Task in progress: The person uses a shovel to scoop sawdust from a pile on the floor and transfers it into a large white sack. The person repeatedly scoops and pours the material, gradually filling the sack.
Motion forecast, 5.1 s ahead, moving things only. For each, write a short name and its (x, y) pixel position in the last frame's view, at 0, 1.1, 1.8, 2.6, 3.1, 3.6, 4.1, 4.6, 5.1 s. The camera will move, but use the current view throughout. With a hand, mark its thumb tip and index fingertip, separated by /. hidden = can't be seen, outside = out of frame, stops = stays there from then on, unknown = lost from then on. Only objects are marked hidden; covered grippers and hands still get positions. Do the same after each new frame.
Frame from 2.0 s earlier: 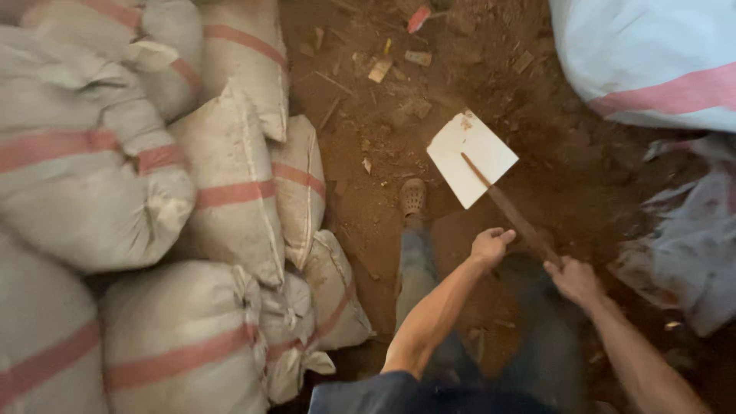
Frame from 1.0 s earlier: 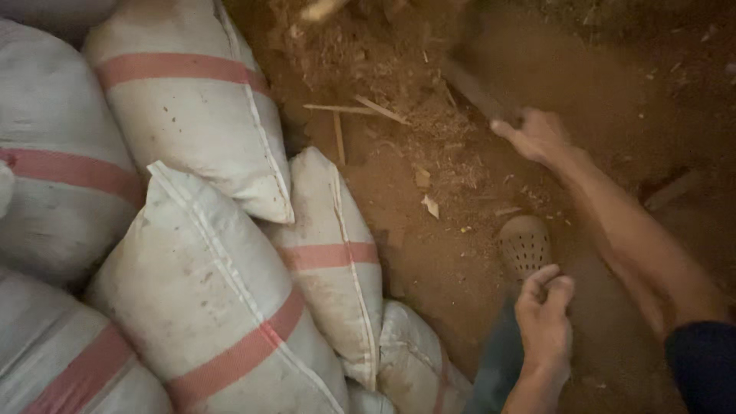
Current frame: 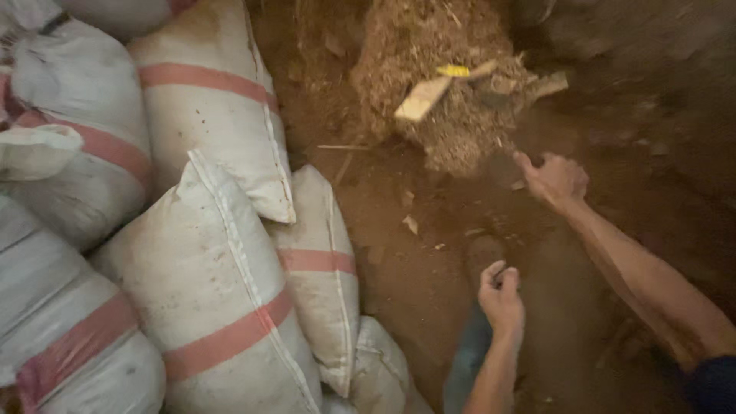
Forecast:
shovel with white blade and wooden handle: (489, 144) hidden hidden hidden hidden outside (560, 202) (431, 145) (383, 81)
left hand: (512, 268)/(505, 263) outside unknown

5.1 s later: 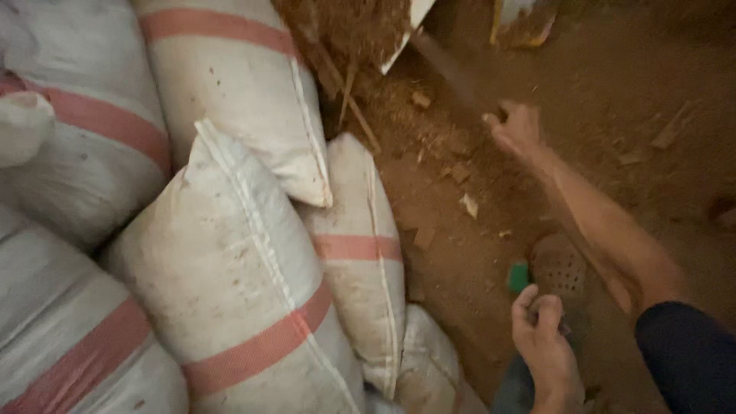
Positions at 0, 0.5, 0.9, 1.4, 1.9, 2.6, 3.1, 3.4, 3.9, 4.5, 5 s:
shovel with white blade and wooden handle: (416, 39) (435, 69) (588, 118) (581, 114) (508, 46) (529, 65) hidden hidden hidden hidden hidden
left hand: (549, 294)/(536, 292) (556, 284)/(543, 274) (603, 270)/(576, 252) (662, 263)/(631, 243) (636, 219)/(610, 212) (596, 223)/(576, 216) outside unknown
right hand: (485, 119)/(498, 108) (536, 152)/(549, 131) (707, 220)/(724, 195) (686, 209)/(702, 189) (539, 75)/(567, 65) (563, 93)/(594, 106) unknown

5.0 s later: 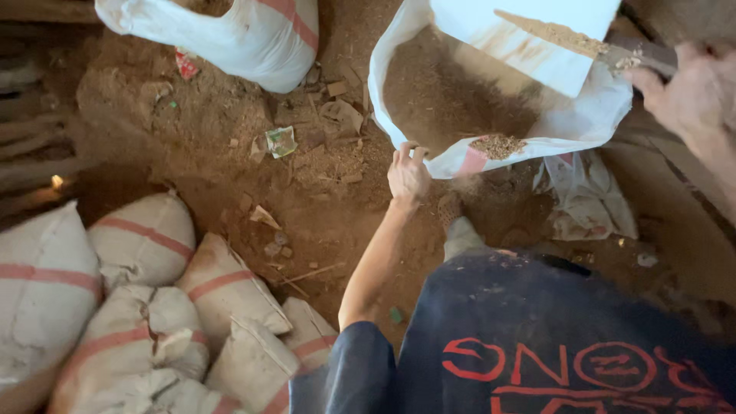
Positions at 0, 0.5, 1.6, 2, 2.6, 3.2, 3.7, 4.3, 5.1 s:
shovel with white blade and wooden handle: (604, 53) (399, 224) (432, 252) (378, 220) (374, 218) (364, 217) (368, 212) (407, 242) (508, 169)
large open white sack with pink stripe: (489, 92) (458, 115) stops
left hand: (423, 165)/(426, 156) (419, 224)/(424, 217) (395, 282)/(405, 282) (395, 281)/(401, 282) (392, 268)/(394, 268) (388, 265)/(389, 265) (392, 274)/(391, 272) (396, 322)/(391, 319) (395, 179)/(391, 160)
right hand: (622, 81)/(680, 64) (459, 258)/(457, 238) (467, 283)/(484, 277) (412, 250)/(422, 246) (384, 230)/(396, 231) (373, 224)/(386, 231) (376, 221)/(391, 223) (427, 250)/(450, 247) (523, 188)/(549, 204)

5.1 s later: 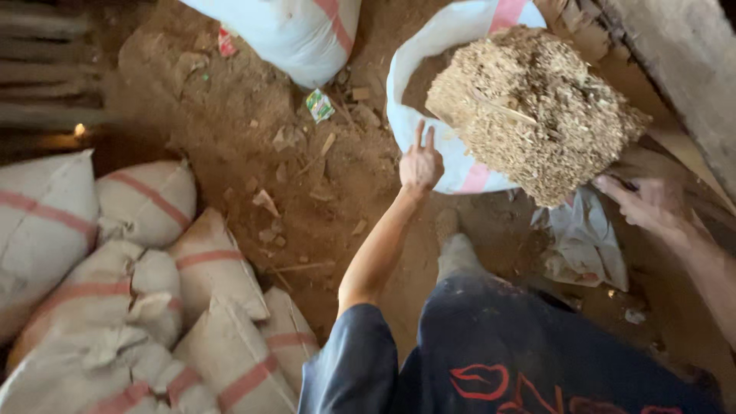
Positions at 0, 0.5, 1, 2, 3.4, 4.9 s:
shovel with white blade and wooden handle: (581, 161) (580, 114) (605, 117) (401, 273) (325, 226) (427, 244)
large open white sack with pink stripe: (483, 103) (495, 110) (487, 116) (488, 132) stops
left hand: (433, 153)/(432, 128) (413, 170)/(415, 162) (420, 175)/(419, 162) (446, 293)/(440, 291) (360, 296)/(362, 296) (407, 322)/(399, 318)
right hand: (600, 187)/(634, 212) (587, 130)/(631, 148) (608, 147)/(640, 163) (482, 306)/(492, 301) (337, 236)/(351, 236) (460, 263)/(483, 264)

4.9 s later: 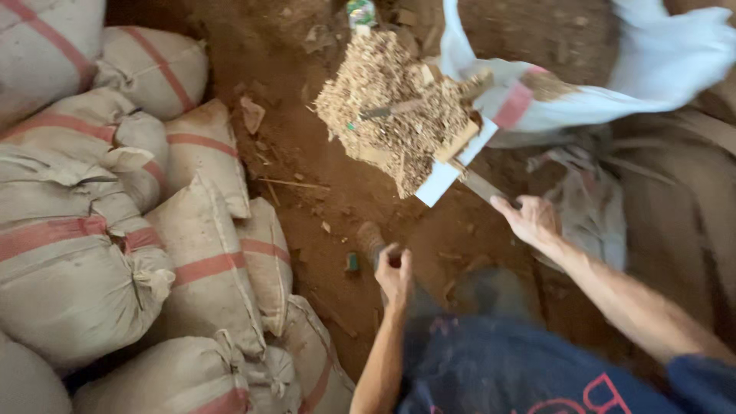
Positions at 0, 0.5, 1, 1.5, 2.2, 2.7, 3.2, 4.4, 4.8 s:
shovel with white blade and wooden handle: (460, 170) (565, 155) (631, 128) (704, 56) (470, 83) (344, 168) (274, 281) (191, 148) (169, 140)
large open white sack with pink stripe: (581, 69) (581, 69) (560, 66) (563, 57) (458, 73) stops
left hand: (405, 251)/(397, 245) (457, 167)/(449, 151) (473, 97)/(480, 85) (454, 103)/(459, 103) (489, 92)/(495, 100) (398, 186)/(394, 187) (352, 295)/(327, 278) (177, 119)/(163, 115) (158, 99)/(147, 97)
right hand: (494, 201)/(518, 215) (609, 201)/(622, 225) (666, 173)/(697, 212) outside (528, 138)/(540, 131) (456, 230)/(449, 216) (335, 273)/(326, 271) (229, 145)/(237, 149) (207, 144)/(212, 146)

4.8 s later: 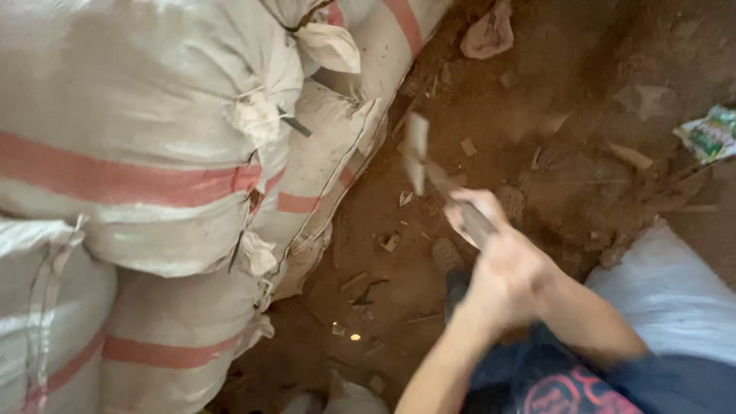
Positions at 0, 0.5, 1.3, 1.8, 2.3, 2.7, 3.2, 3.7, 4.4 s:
shovel with white blade and wooden handle: (440, 181) (503, 66) outside outside outside (492, 70) outside (462, 188) (556, 168)
left hand: (541, 285)/(541, 284) (646, 160)/(668, 145) outside outside outside (575, 40)/(575, 49) (728, 90)/outside (609, 237)/(596, 249) (570, 316)/(562, 327)
right hand: (459, 194)/(458, 197) (542, 90)/(529, 99) outside outside (554, 38)/(556, 39) (460, 88)/(459, 89) (623, 18)/(615, 20) (467, 197)/(461, 201) (547, 173)/(546, 172)

